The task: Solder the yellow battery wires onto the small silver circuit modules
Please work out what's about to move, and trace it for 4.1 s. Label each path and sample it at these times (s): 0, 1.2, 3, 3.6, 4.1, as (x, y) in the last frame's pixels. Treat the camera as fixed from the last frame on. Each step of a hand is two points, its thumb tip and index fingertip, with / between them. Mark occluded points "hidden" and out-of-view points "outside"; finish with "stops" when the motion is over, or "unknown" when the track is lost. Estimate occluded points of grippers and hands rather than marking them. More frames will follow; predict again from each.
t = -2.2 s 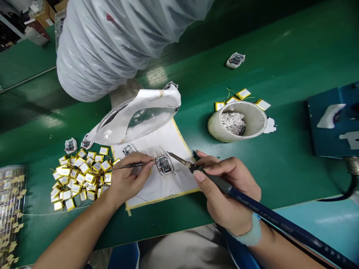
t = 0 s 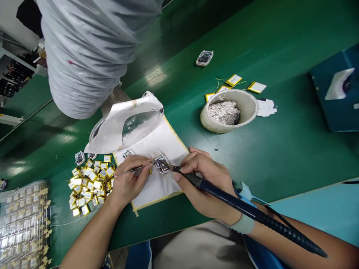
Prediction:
dark blue soldering iron: (227, 197) (238, 193) (218, 183) (326, 227) (289, 170)
metal tweezers: (134, 170) (136, 171) (88, 138) (157, 164) (144, 210)
small silver circuit module: hidden hidden (92, 136) (158, 160) (161, 165)
small yellow-edged battery: (150, 170) (159, 180) (32, 160) stops
thin solder wire: (84, 217) (84, 217) (84, 217) (84, 217) (83, 227)
left hand: (150, 164)/(152, 163) (148, 177)/(153, 169) (93, 138)/(94, 134) (165, 165)/(154, 151) (150, 203)/(159, 203)
right hand: (174, 170)/(183, 176) (183, 162)/(192, 168) (181, 159)/(186, 163) (238, 174)/(246, 174) (238, 155)/(243, 149)

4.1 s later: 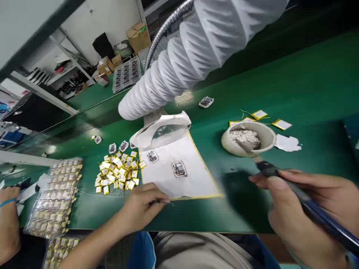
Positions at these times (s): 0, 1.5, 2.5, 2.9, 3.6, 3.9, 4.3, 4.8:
dark blue soldering iron: (300, 196) (232, 203) (234, 200) (223, 195) (232, 202) (230, 201) (232, 198) (234, 204)
metal tweezers: (157, 201) (160, 173) (159, 177) (138, 166) (146, 163) (149, 164) (152, 170) (152, 169)
small yellow-edged battery: hidden hidden hidden (135, 181) (157, 170) (157, 171) (164, 171) (167, 170)
thin solder wire: (109, 196) (119, 188) (118, 186) stops
left hand: (163, 197)/(171, 199) (166, 169)/(171, 171) (167, 175)/(172, 176) (140, 166)/(144, 164) (158, 162)/(152, 164) (158, 162)/(158, 161) (159, 168)/(162, 166) (166, 167)/(165, 166)
right hand: (251, 172)/(261, 173) (192, 175)/(197, 182) (195, 174)/(201, 179) (195, 174)/(201, 179) (196, 170)/(197, 174) (195, 170)/(197, 174) (194, 170)/(198, 173) (192, 174)/(199, 180)

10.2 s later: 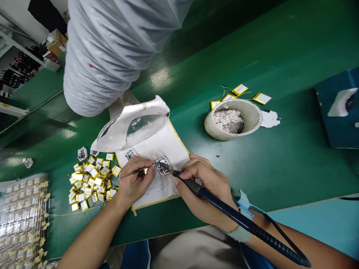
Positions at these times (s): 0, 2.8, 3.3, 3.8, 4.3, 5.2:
dark blue soldering iron: (222, 205) (207, 171) (224, 192) (224, 200) (223, 203) (223, 207)
metal tweezers: (137, 171) (98, 132) (154, 171) (138, 183) (147, 177) (150, 177)
small silver circuit module: hidden (99, 130) (162, 167) stops
small yellow-edged battery: (145, 171) (51, 145) stops
thin solder wire: (87, 210) (87, 210) (87, 210) (93, 209) (93, 215) (94, 212)
left hand: (153, 164)/(153, 165) (104, 132)/(100, 131) (156, 173)/(162, 159) (146, 177)/(152, 175) (146, 169)/(152, 168) (147, 170)/(153, 168)
right hand: (176, 174)/(184, 182) (188, 161)/(193, 160) (189, 165)/(194, 165) (177, 173)/(186, 177) (177, 173)/(188, 181) (176, 176)/(185, 183)

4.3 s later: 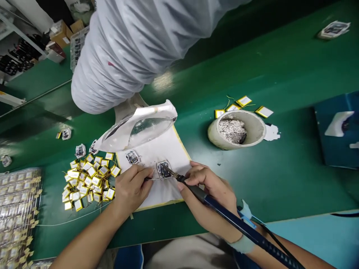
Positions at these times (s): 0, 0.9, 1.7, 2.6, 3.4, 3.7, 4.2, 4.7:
metal tweezers: (147, 179) (149, 179) (148, 182) (138, 185) (136, 174) stops
thin solder wire: (87, 214) (89, 212) (87, 213) (81, 209) stops
left hand: (146, 171)/(153, 171) (147, 172)/(153, 170) (149, 175)/(155, 176) (142, 180)/(148, 174) (154, 168)/(156, 168) stops

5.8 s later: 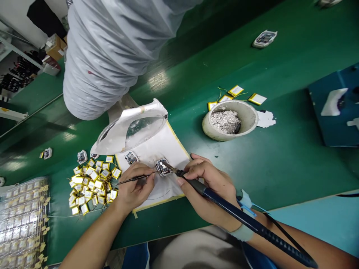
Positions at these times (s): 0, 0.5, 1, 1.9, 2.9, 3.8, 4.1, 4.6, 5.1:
dark blue soldering iron: (224, 204) (222, 205) (223, 206) (221, 206) (224, 204) (220, 206) (223, 207) (230, 204) (207, 182)
metal tweezers: (135, 179) (135, 172) (135, 172) (137, 177) (136, 180) (137, 175) (137, 174) (125, 186) (106, 182)
small silver circuit module: (163, 167) (163, 167) (163, 167) (163, 167) (163, 167) (163, 167) (163, 167) (163, 167) (115, 172)
small yellow-edged battery: (152, 175) (152, 175) (152, 175) (153, 177) hidden (152, 175) (153, 175) (150, 177) (106, 186)
left hand: (154, 173)/(155, 171) (153, 166)/(153, 164) (153, 166)/(154, 165) (152, 167)/(155, 166) (154, 171)/(156, 169) (153, 167)/(155, 165) (153, 166)/(155, 165) (131, 173)/(142, 168) (116, 176)/(114, 166)
right hand: (178, 174)/(186, 181) (177, 175)/(185, 182) (176, 174)/(184, 182) (176, 175)/(182, 183) (176, 174)/(183, 182) (175, 176)/(182, 182) (176, 176)/(185, 184) (183, 169)/(192, 177) (180, 174)/(193, 174)

